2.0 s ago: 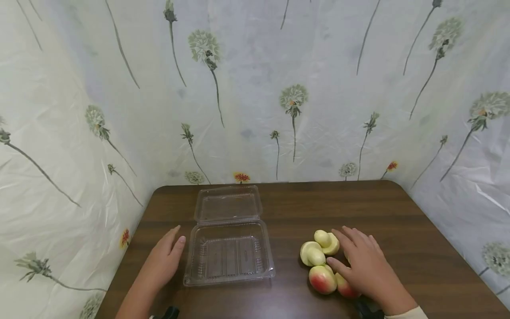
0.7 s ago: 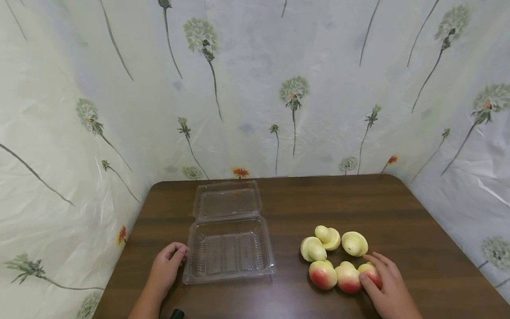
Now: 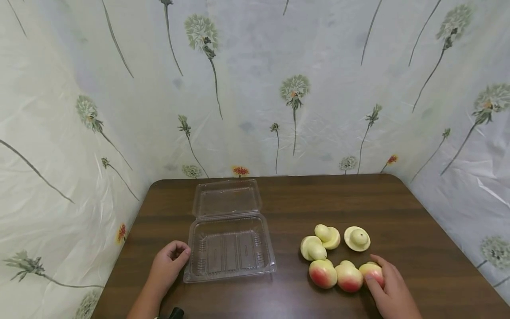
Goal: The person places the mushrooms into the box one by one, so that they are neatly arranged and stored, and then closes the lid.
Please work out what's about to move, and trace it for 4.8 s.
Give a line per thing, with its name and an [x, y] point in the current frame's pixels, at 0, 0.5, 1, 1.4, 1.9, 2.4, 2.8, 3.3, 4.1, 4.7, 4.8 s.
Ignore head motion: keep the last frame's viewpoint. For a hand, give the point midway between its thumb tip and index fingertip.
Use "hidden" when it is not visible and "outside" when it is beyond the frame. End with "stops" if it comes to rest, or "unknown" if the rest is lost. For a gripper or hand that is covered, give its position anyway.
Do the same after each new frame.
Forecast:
yellow toy mushroom with red cap: [371, 275] [372, 274] [374, 274] [377, 273] [380, 270] [372, 258] [364, 256] [347, 252] [315, 252] [297, 250] [295, 250]
right hand: [373, 259] [374, 260] [377, 260] [381, 258] [383, 256] [377, 245] [368, 244] [351, 241] [321, 243] [303, 241] [301, 241]

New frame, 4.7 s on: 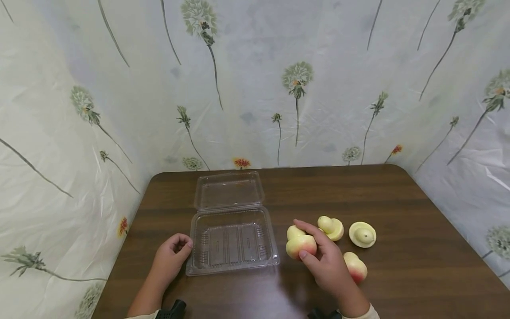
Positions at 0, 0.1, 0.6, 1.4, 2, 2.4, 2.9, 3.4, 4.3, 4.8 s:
yellow toy mushroom with red cap: [300, 243] [298, 244] [286, 246] [272, 249] [258, 250] [251, 249] [239, 251] [228, 250] [213, 254] [209, 254]
right hand: [307, 234] [304, 235] [292, 237] [276, 239] [263, 241] [255, 241] [244, 244] [234, 244] [218, 245] [216, 247]

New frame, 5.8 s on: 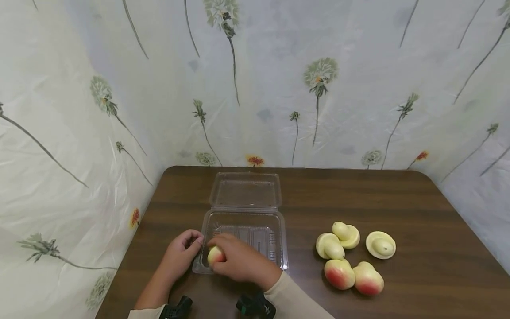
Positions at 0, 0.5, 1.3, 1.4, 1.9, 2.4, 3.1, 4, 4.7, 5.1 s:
right hand: [221, 251] [221, 249] [220, 247] [220, 246] [221, 243] [233, 237] [260, 234] [282, 242] [291, 250] [302, 258]

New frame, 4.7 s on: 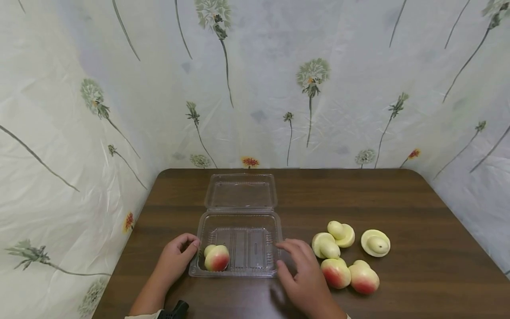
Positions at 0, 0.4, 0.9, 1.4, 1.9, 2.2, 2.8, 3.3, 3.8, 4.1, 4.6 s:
yellow toy mushroom with red cap: [335, 273] [335, 273] [335, 273] [335, 273] [334, 272] [334, 272] [334, 272] [327, 272] [319, 273] [315, 274] [310, 275]
right hand: [287, 250] [298, 258] [307, 267] [329, 260] [335, 257] [335, 257] [333, 259] [327, 260] [319, 262] [313, 264] [308, 265]

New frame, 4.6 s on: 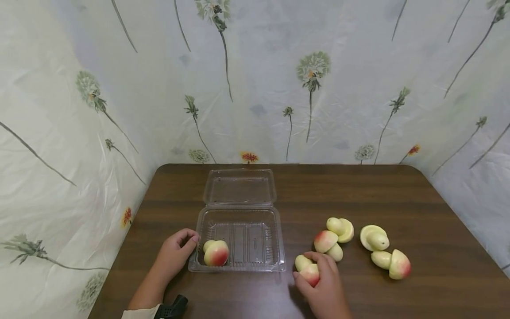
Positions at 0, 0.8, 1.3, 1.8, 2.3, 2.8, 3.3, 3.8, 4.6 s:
yellow toy mushroom with red cap: [308, 270] [302, 271] [289, 262] [277, 254] [271, 252] [263, 252] [253, 251] [249, 250] [237, 249]
right hand: [307, 260] [301, 261] [287, 254] [276, 247] [271, 247] [262, 246] [254, 247] [249, 246] [239, 244]

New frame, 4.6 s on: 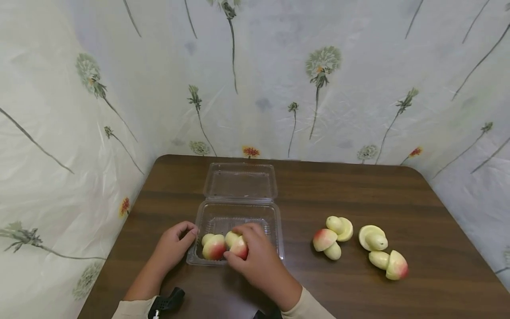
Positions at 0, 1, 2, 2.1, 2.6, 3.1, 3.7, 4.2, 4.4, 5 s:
right hand: [239, 240] [237, 238] [238, 240] [238, 241] [238, 242] [239, 242] [239, 242] [240, 241] [242, 241] [261, 238]

